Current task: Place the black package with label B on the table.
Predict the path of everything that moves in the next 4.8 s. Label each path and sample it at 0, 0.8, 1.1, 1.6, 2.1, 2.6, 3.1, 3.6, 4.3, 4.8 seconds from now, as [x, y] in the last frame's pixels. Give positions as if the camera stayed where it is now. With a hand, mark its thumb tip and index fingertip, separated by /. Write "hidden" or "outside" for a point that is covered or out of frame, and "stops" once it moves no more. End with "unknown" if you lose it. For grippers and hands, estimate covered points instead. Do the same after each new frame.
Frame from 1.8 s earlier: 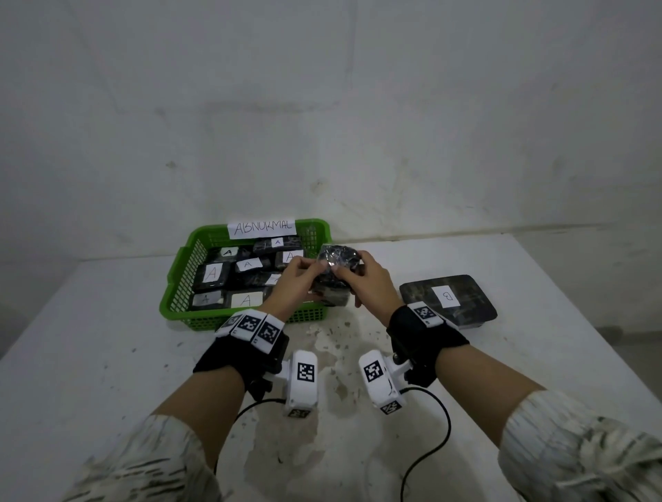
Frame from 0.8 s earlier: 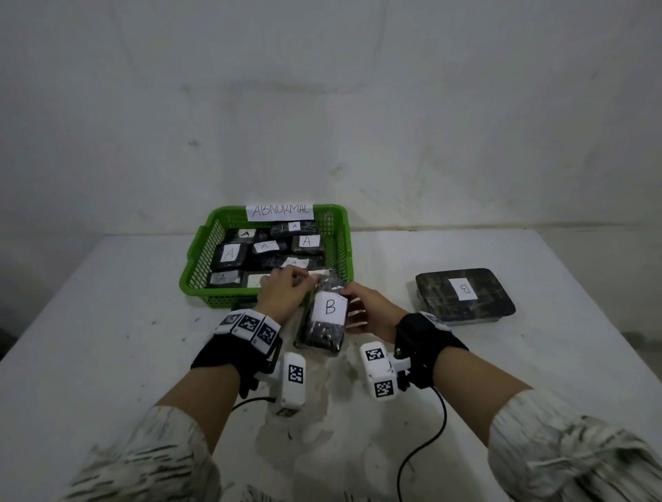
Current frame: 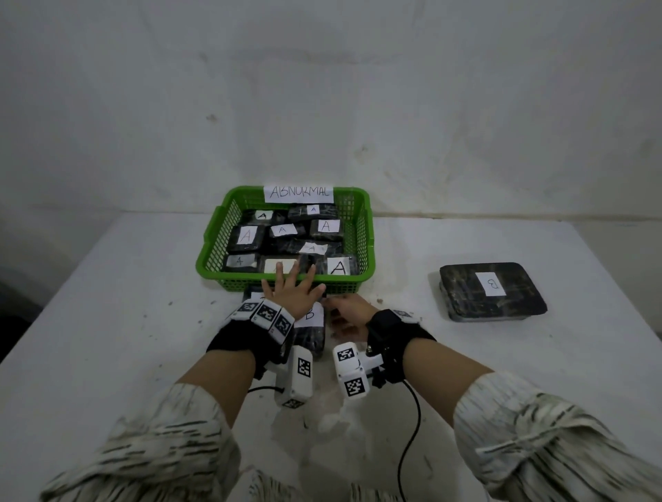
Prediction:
small black package with label B: [309, 326] [341, 316] stops
large flat black package with label B: [491, 290] [475, 299] [452, 306] [421, 307] [396, 287] [389, 276] [390, 264] [395, 253] [388, 235] [384, 234]
left hand: [323, 285]/[312, 266] [398, 287]/[378, 263] [397, 287]/[379, 263] [387, 260]/[379, 253] [379, 228]/[384, 232] [376, 220]/[372, 216] [379, 229]/[366, 217] [383, 236]/[372, 212] [370, 229]/[361, 214] [366, 245]/[360, 230]
right hand: [321, 302]/[325, 313] [449, 286]/[453, 272] [429, 292]/[433, 274] [419, 267]/[428, 270] [413, 226]/[394, 239] [384, 232]/[389, 228] [386, 232]/[396, 220] [388, 231]/[399, 212] [382, 243]/[383, 226] [374, 268]/[378, 232]

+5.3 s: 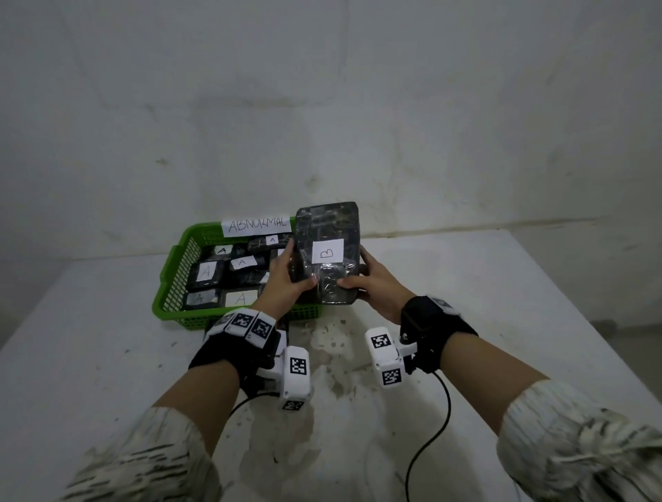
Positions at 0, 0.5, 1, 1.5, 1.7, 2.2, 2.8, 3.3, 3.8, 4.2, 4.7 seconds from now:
large flat black package with label B: [328, 254] [325, 273] [336, 287] [338, 285] [335, 282] [339, 274] [333, 266] [328, 263] [333, 271] [335, 279] [333, 265]
left hand: [317, 279]/[295, 240] [323, 236]/[320, 234] [322, 250]/[320, 248] [330, 254]/[307, 236] [329, 251]/[304, 234] [328, 263]/[319, 242] [323, 269]/[309, 248] [325, 276]/[313, 254] [321, 239]/[308, 232] [332, 245]/[305, 232] [333, 242]/[304, 229]
right hand: [337, 281]/[340, 246] [321, 267]/[334, 258] [331, 245]/[353, 234] [350, 244]/[363, 235] [336, 256]/[353, 233] [334, 268]/[350, 248] [328, 284]/[353, 243] [334, 280]/[342, 244] [345, 247]/[351, 250] [340, 238]/[342, 244] [337, 248]/[334, 235]

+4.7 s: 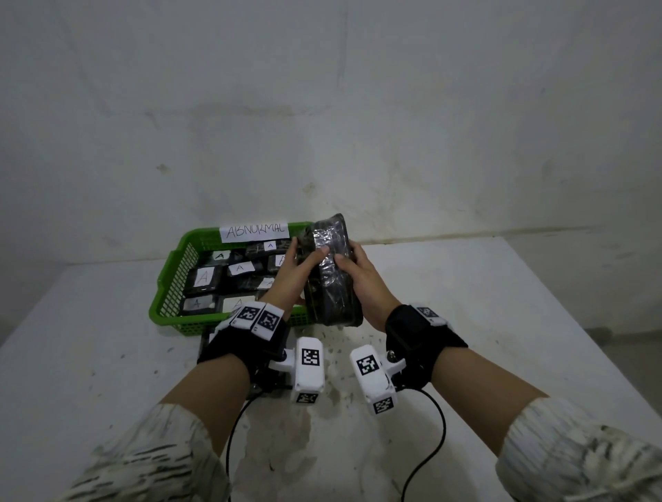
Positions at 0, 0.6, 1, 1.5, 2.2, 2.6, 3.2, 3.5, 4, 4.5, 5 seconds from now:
large flat black package with label B: [331, 271] [324, 267] [324, 267] [328, 286] [336, 288] [335, 284] [342, 273] [338, 273] [331, 266] [324, 260] [330, 265]
left hand: [331, 248]/[302, 235] [320, 261]/[308, 240] [322, 262]/[310, 243] [301, 254]/[301, 262] [324, 254]/[315, 245] [323, 260]/[316, 240] [333, 273]/[332, 250] [328, 256]/[318, 236] [326, 260]/[322, 237] [306, 239]/[314, 238] [291, 232]/[304, 239]
right hand: [335, 254]/[332, 241] [325, 272]/[319, 246] [325, 280]/[318, 246] [359, 255]/[343, 255] [323, 261]/[334, 249] [325, 278]/[344, 250] [338, 258]/[342, 245] [330, 258]/[338, 242] [332, 258]/[328, 247] [329, 258]/[341, 242] [342, 247]/[334, 254]

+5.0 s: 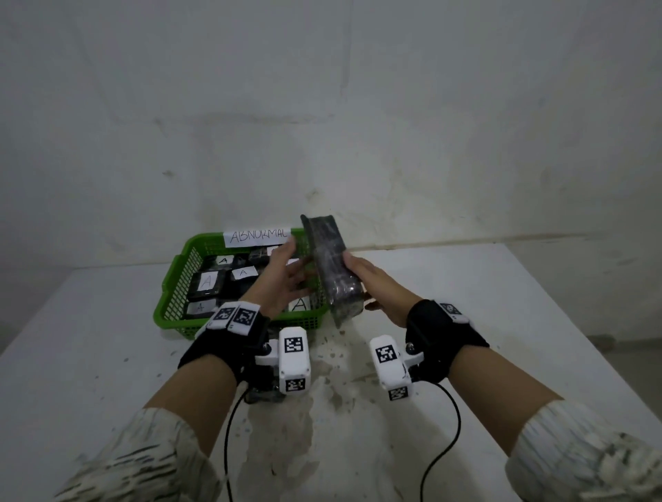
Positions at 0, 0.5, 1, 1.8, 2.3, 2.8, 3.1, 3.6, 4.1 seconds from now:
large flat black package with label B: [333, 269] [338, 273] [342, 271] [346, 265] [349, 275] [345, 330] [346, 355] [306, 351] [302, 352]
left hand: [295, 237]/[307, 244] [328, 249]/[326, 230] [334, 253]/[330, 225] [334, 255]/[333, 231] [319, 268]/[312, 244] [308, 313]/[307, 304] [286, 325]/[278, 301] [280, 339]/[273, 309] [245, 334]/[243, 314]
right hand: [345, 252]/[337, 258] [348, 239]/[344, 229] [340, 250]/[352, 227] [341, 253]/[352, 232] [385, 247]/[360, 257] [385, 311]/[377, 325] [375, 328]/[365, 338] [336, 344]/[335, 344] [327, 339]/[334, 352]

